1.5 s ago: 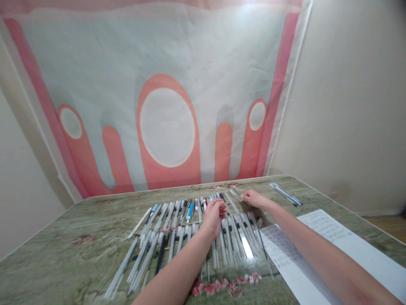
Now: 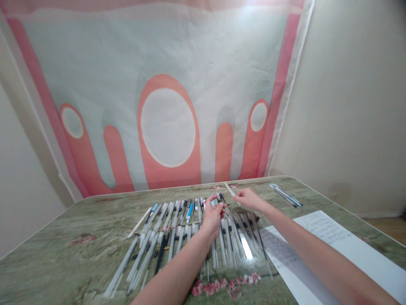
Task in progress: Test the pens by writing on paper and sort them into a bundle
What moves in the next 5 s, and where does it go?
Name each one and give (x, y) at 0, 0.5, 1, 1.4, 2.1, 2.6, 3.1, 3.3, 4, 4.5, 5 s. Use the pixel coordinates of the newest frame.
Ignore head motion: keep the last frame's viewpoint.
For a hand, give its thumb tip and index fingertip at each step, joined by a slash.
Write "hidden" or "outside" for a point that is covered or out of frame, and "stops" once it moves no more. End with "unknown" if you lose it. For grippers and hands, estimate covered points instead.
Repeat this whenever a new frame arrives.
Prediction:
translucent white pen: (232, 193) (220, 196) (210, 195) (186, 195) (195, 194) (209, 199) stops
left hand: (224, 203)/(219, 198) (226, 200)/(229, 201) (212, 194)/(214, 196) (191, 192)/(190, 192) (199, 193)/(199, 192) (210, 197)/(212, 198) stops
right hand: (234, 198)/(239, 203) (227, 203)/(232, 207) (225, 203)/(231, 208) (232, 201)/(236, 205) (232, 200)/(238, 205) (235, 188)/(233, 189) (229, 190)/(229, 196) (228, 191)/(225, 194) (225, 198)/(222, 196) stops

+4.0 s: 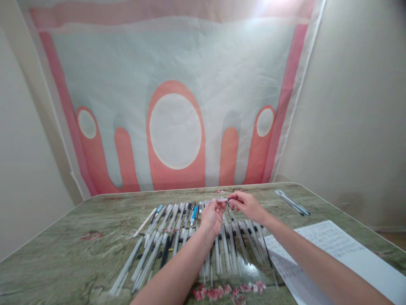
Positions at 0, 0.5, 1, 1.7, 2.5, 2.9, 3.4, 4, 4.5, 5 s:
right hand: (230, 201)/(228, 200) (231, 202)/(228, 199) (231, 201)/(230, 202) (231, 196)/(231, 207) (230, 201)/(230, 203) (231, 204)/(229, 201) (231, 202)/(230, 205) (230, 199)/(231, 205) (232, 197)/(233, 209) (231, 200)/(232, 205)

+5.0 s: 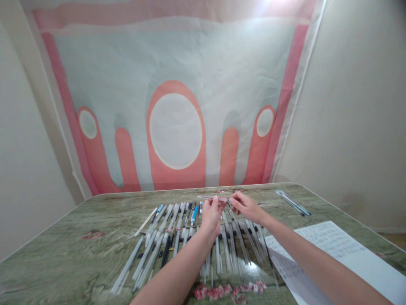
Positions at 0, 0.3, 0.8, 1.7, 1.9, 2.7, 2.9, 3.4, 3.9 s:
translucent white pen: (214, 198) (214, 197) (215, 199) (218, 198) (233, 199) (260, 194) (293, 212) (353, 248) (351, 258)
left hand: (218, 196)/(216, 199) (218, 196)/(217, 199) (218, 197)/(217, 199) (221, 196)/(220, 198) (234, 202)/(235, 206) outside outside outside outside/(315, 304)
right hand: (232, 199)/(232, 205) (232, 199)/(233, 206) (231, 201)/(233, 207) (234, 197)/(234, 205) (234, 204)/(227, 198) (253, 193)/(250, 195) (278, 214)/(279, 215) (325, 251)/(331, 258) (326, 256)/(331, 264)

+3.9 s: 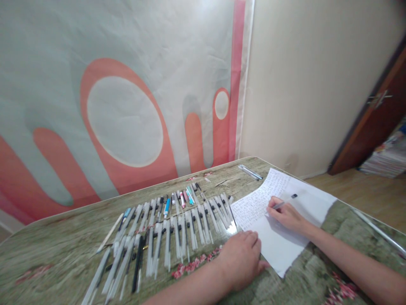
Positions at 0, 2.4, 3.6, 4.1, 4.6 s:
translucent white pen: (283, 203) (217, 186) (211, 196) stops
left hand: (272, 271)/(263, 244) (262, 260)/(254, 246) (185, 191)/(187, 192) (188, 190)/(190, 193) (194, 189)/(190, 188)
right hand: (269, 208)/(273, 212) (211, 185)/(207, 181) (199, 194)/(192, 193) (199, 192)/(198, 194) (200, 193)/(192, 187)

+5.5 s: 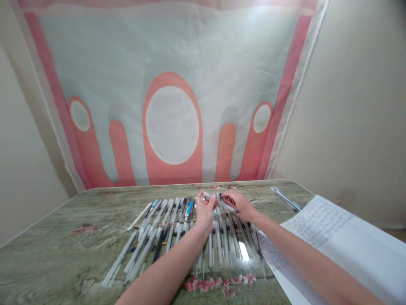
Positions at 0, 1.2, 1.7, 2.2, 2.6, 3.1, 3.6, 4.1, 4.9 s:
translucent white pen: (222, 203) hidden hidden (284, 200) stops
left hand: (215, 196)/(205, 192) (226, 202)/(219, 198) (220, 203)/(215, 198) (220, 205)/(215, 198) (219, 205)/(215, 199) (223, 207)/(224, 205) (227, 204)/(225, 200) (226, 202)/(226, 200) (231, 205)/(224, 196)

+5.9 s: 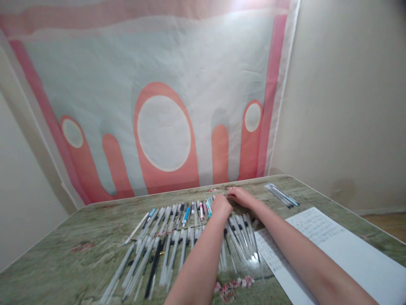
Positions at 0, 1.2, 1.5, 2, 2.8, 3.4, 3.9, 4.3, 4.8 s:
thin pen refill: hidden hidden hidden (217, 193) (229, 179) hidden hidden hidden hidden
left hand: (230, 209)/(226, 203) (214, 211)/(215, 210) (214, 213)/(215, 211) (215, 212)/(216, 209) (213, 210)/(216, 204) stops
right hand: (230, 197)/(230, 200) (236, 206)/(233, 206) (230, 201)/(228, 201) (218, 194)/(218, 198) (237, 170)/(235, 170) (231, 177)/(227, 175) (225, 188)/(221, 179) (225, 189)/(221, 182) (224, 190)/(223, 188)

